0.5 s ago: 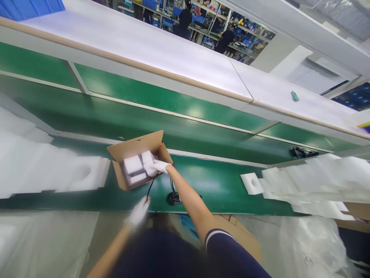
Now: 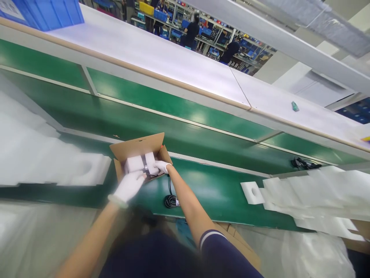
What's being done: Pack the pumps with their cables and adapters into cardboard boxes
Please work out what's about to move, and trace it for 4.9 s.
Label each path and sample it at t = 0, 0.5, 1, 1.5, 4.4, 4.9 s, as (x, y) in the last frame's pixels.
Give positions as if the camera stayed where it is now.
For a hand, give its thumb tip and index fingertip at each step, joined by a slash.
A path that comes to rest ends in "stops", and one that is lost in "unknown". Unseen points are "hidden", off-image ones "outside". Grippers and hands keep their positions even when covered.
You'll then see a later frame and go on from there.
left hand: (145, 174)/(146, 179) (154, 172)/(153, 171) (151, 175)/(149, 172) (153, 168)/(151, 169) unknown
right hand: (151, 165)/(151, 165) (154, 167)/(152, 157) (155, 169)/(155, 159) (157, 171)/(155, 164) unknown

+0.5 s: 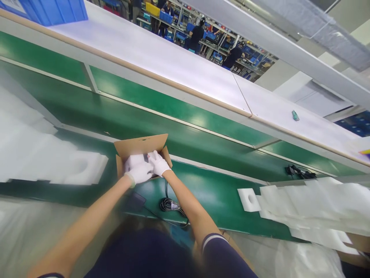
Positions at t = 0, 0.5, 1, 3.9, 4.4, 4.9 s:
open cardboard box: (142, 157) (142, 157) (142, 157) hidden hidden (139, 150)
coiled black cable: (172, 205) (172, 205) (172, 205) (172, 205) (172, 205) (169, 169)

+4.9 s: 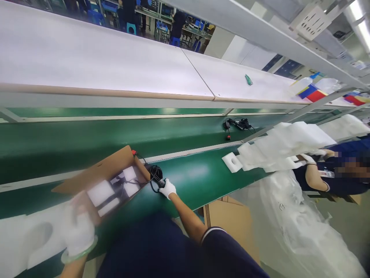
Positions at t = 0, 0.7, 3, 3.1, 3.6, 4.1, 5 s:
open cardboard box: (109, 187) (95, 219) stops
coiled black cable: (157, 178) (183, 217) (143, 235) (143, 231) (132, 229) (145, 197) (127, 253)
black adapter with red plug: hidden hidden (149, 241) (149, 241) (156, 247) (152, 260) outside
left hand: (91, 209)/(86, 191) (166, 206)/(181, 193) unknown
right hand: (162, 188)/(166, 182) (197, 227)/(189, 211) (160, 227)/(152, 211) (161, 216)/(160, 206) (141, 222)/(144, 219) (136, 235)/(136, 205) outside/(127, 220)

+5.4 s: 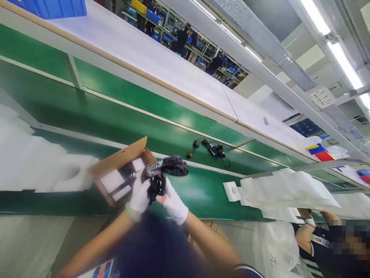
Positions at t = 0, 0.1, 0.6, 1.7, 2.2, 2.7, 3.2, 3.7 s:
coiled black cable: (165, 170) (166, 164) (148, 182) (158, 195) (159, 184) (147, 173) (145, 167) (150, 164)
black adapter with red plug: hidden hidden hidden (161, 205) (162, 184) (144, 195) stops
left hand: (152, 178)/(151, 168) (156, 178)/(154, 168) (149, 171)/(149, 159) (160, 201)/(156, 205) (159, 234)/(158, 242) (144, 181)/(146, 169) (139, 169)/(142, 164) (135, 166)/(143, 159)
right hand: (160, 195)/(157, 176) (155, 188)/(158, 172) (161, 206)/(159, 178) (164, 189)/(155, 210) (169, 173)/(158, 170) (163, 166)/(166, 160) (140, 188)/(155, 157) (152, 170)/(156, 156)

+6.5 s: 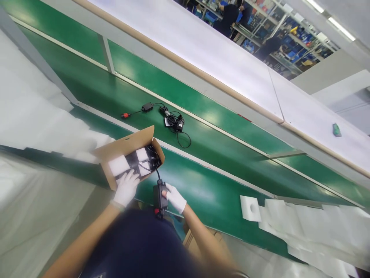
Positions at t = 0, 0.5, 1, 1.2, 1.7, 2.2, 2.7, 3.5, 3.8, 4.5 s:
black adapter with red plug: (161, 196) (135, 158) (134, 159) (136, 162) (141, 162) (138, 172) (136, 172) (140, 164) (137, 167) (139, 162)
right hand: (159, 190)/(156, 189) (136, 157)/(140, 156) (130, 167)/(142, 153) (134, 172)/(142, 156) (147, 175)/(153, 164) (141, 173)/(130, 171) (132, 173)/(131, 172) (146, 167)/(144, 164) (133, 182)/(137, 173) (141, 180)/(140, 171)

